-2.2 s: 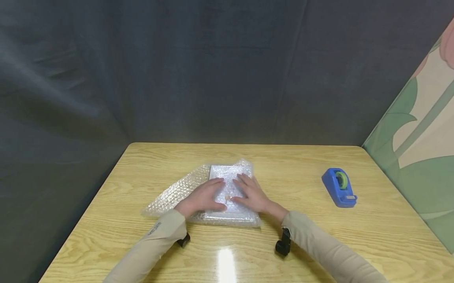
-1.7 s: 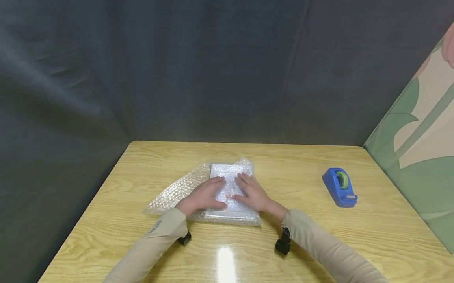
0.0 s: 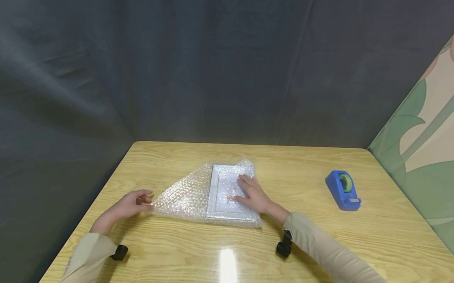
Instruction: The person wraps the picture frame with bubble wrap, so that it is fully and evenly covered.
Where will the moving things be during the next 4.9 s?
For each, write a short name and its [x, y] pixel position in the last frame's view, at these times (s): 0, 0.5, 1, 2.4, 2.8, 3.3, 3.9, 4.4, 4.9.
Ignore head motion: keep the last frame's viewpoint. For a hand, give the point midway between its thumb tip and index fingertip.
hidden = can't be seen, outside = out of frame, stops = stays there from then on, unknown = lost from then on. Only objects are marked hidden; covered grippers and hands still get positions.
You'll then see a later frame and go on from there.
clear bubble wrap sheet: [214, 195] [213, 195] [214, 195] [231, 195] [231, 195] [230, 195] [231, 195] stops
left hand: [158, 200] [157, 206] [164, 194] [247, 210] [245, 207] [205, 192] [213, 190] [221, 193] [225, 195]

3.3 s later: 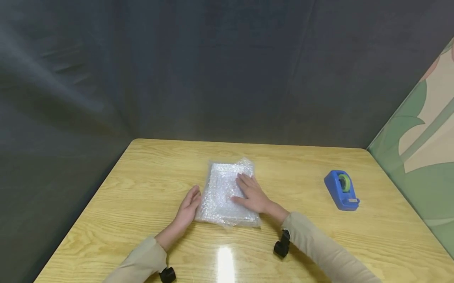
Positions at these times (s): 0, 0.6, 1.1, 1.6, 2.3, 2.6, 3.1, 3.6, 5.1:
left hand: [204, 191] [211, 189] [220, 192] [223, 194] [229, 188] [233, 190] stops
right hand: [239, 187] [240, 186] [241, 185] [240, 189] [240, 189] [240, 189] [240, 189] [242, 186] [357, 197]

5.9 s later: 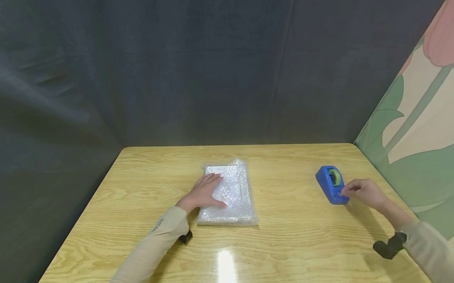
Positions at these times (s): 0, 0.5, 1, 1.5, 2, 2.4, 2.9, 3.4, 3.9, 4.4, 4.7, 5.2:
strip of clear tape: [340, 189] [343, 190] [350, 202] [346, 210] [348, 206] [349, 203] [345, 199] stops
right hand: [348, 193] [351, 193] [361, 210] [357, 219] unknown

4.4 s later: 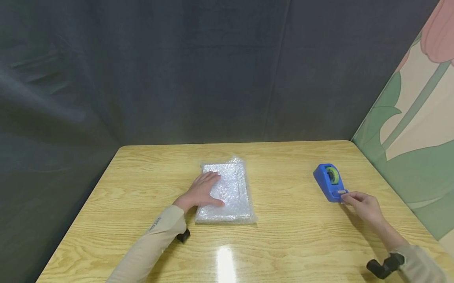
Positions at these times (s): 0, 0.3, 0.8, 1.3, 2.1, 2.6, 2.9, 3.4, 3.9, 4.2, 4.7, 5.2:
strip of clear tape: [342, 196] [343, 197] [340, 196] [308, 184] [247, 185] [227, 182] [223, 183] stops
right hand: [348, 198] [349, 199] [345, 198] [312, 189] [253, 185] [232, 181] [228, 183] [228, 187] [229, 188] [230, 187] [229, 183] [228, 186]

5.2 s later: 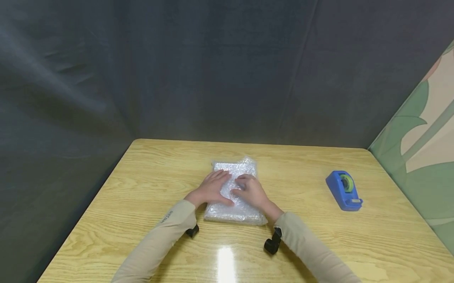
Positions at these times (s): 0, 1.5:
right hand: [238, 186] [253, 193]

